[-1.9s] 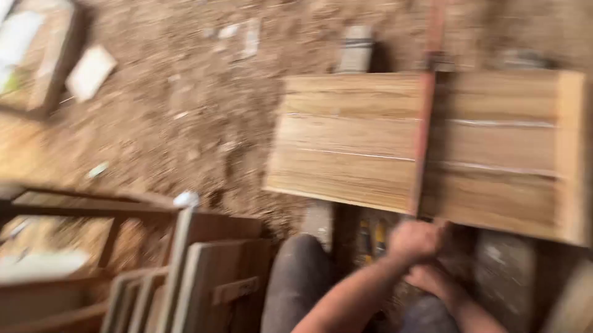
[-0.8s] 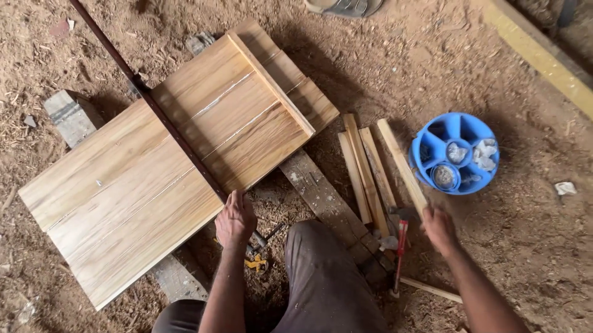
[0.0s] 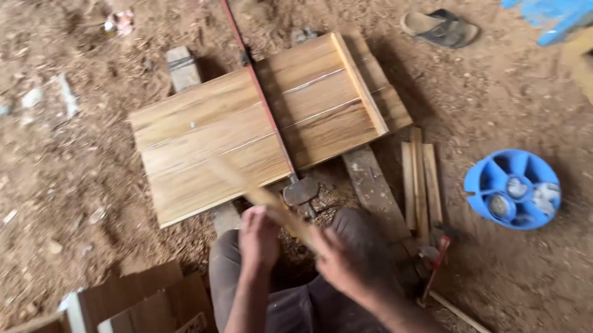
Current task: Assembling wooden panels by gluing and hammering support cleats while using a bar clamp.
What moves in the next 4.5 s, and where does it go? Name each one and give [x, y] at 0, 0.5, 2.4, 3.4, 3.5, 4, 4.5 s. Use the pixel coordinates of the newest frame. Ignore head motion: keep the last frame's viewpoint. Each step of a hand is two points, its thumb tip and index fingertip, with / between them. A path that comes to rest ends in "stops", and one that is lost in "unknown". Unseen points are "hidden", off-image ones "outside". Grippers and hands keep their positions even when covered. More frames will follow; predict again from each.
light wooden cleat strip: [271, 205] [244, 232] [189, 146] [178, 148] [179, 145] [175, 144] [175, 151]
red-handled claw hammer: [438, 259] [438, 259] hidden hidden hidden [346, 155] [126, 116]
left hand: [263, 212]/[265, 211] [225, 229]/[227, 221] [163, 145]/[152, 133] [160, 133]/[150, 126] [157, 122]/[156, 121] stops
right hand: [319, 252]/[315, 228] [300, 259]/[295, 245] [397, 205]/[394, 196] [347, 183]/[348, 184] [347, 175]/[347, 174] [357, 184]/[356, 175] [170, 134]/[167, 120]

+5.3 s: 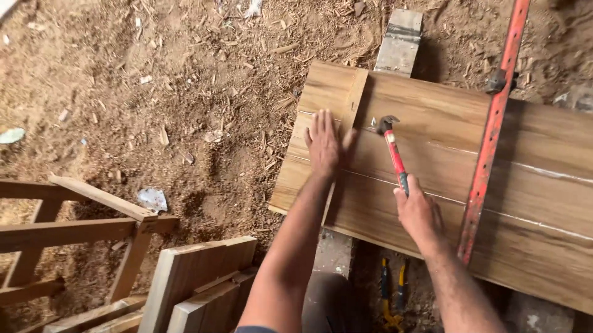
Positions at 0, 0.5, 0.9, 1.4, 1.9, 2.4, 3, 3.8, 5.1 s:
red-handled claw hammer: [397, 159] [397, 134] [409, 110] [387, 114] [432, 112] [385, 138] [390, 113] [411, 134] hidden
left hand: [349, 128]/[330, 111] [350, 142]/[335, 120] [349, 144]/[333, 122] [349, 142]/[334, 120] [349, 138]/[332, 121] [349, 140]/[332, 121] [347, 139]/[331, 122] [347, 138]/[330, 120] [332, 153]/[332, 135]
right hand: [397, 189]/[407, 182] [393, 166]/[401, 156] [390, 148]/[400, 132] [380, 149]/[388, 138] [395, 150]/[403, 131] [380, 159]/[389, 142] [379, 154]/[388, 140] [387, 154]/[394, 142] unknown

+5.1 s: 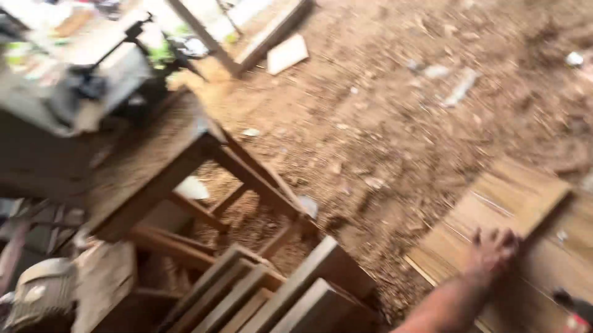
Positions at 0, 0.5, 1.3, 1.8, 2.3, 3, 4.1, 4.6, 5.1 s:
light wooden cleat strip: [519, 236] [502, 219] [495, 218] stops
red-handled claw hammer: hidden hidden [550, 332] [550, 332] [550, 332] [539, 314] [524, 285] [486, 282] [500, 269]
left hand: [499, 245]/[508, 227] [464, 278]/[464, 262] [441, 282]/[445, 269] outside outside [460, 245]/[461, 238] [448, 251]/[449, 236] [441, 253]/[440, 235] [440, 252]/[441, 234]

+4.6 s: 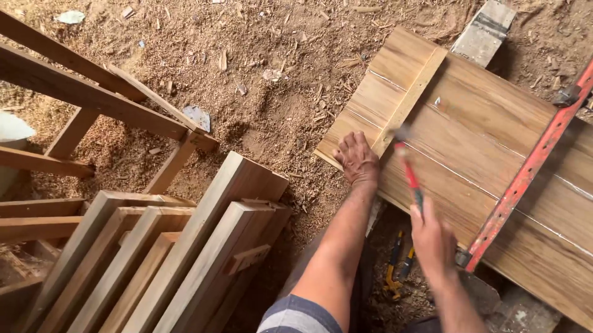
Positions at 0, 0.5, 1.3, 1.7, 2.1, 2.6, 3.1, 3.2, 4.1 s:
red-handled claw hammer: [410, 176] [419, 160] [415, 159] [409, 162] [410, 164] [432, 159] [407, 205] [404, 208] [394, 188]
left hand: [360, 152]/[358, 134] [359, 151]/[359, 133] [361, 145]/[361, 132] [363, 133]/[365, 141] [362, 136]/[358, 139] [360, 134]/[357, 137] [367, 137]/[362, 140] [367, 138]/[361, 140] [491, 206]/[486, 204]
right hand: [425, 204]/[436, 189] [420, 196]/[428, 188] [420, 192]/[423, 189] [415, 194]/[426, 186] [417, 196]/[427, 189] [424, 197]/[432, 188] [407, 231]/[400, 234] [404, 242]/[399, 239] outside

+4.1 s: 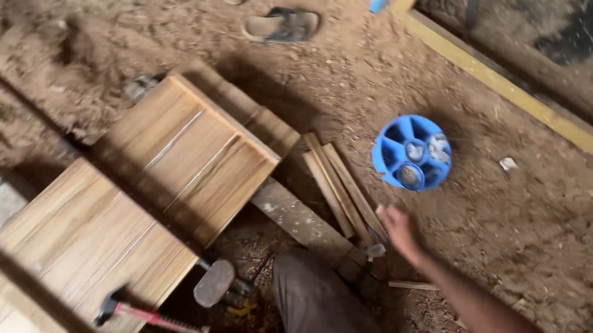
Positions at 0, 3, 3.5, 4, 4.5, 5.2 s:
round blue compartment tray: [413, 153] [420, 213] [401, 207] stops
right hand: [379, 213]/[387, 221] [412, 190]/[412, 190] [400, 189]/[397, 193] [406, 190]/[407, 188] [357, 162]/[360, 162] [249, 142]/[252, 142]

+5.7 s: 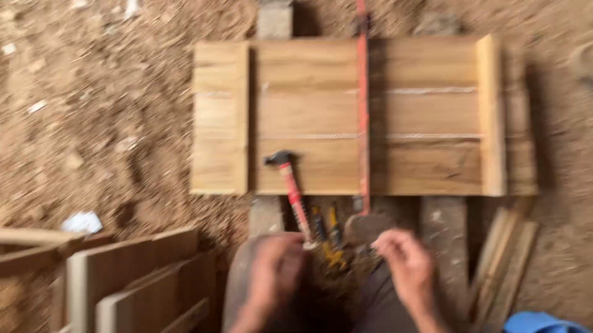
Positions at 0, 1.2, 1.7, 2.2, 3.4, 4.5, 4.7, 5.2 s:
red-handled claw hammer: [294, 196] [296, 165] [245, 102] [246, 111] [252, 102] [252, 118] [269, 103] [295, 152]
left hand: [288, 248]/[291, 232] [231, 98]/[229, 97] [236, 98]/[234, 97] [241, 111]/[232, 107] [249, 129]/[227, 123] [247, 130]/[227, 124] [246, 130]/[226, 125] [249, 130]/[235, 124]
right hand: [385, 236]/[385, 231] [298, 194]/[298, 197] [254, 137]/[256, 115] [260, 133]/[260, 110] [264, 127]/[264, 107] [265, 141]/[269, 125] [259, 139]/[264, 122] [291, 179]/[293, 180]

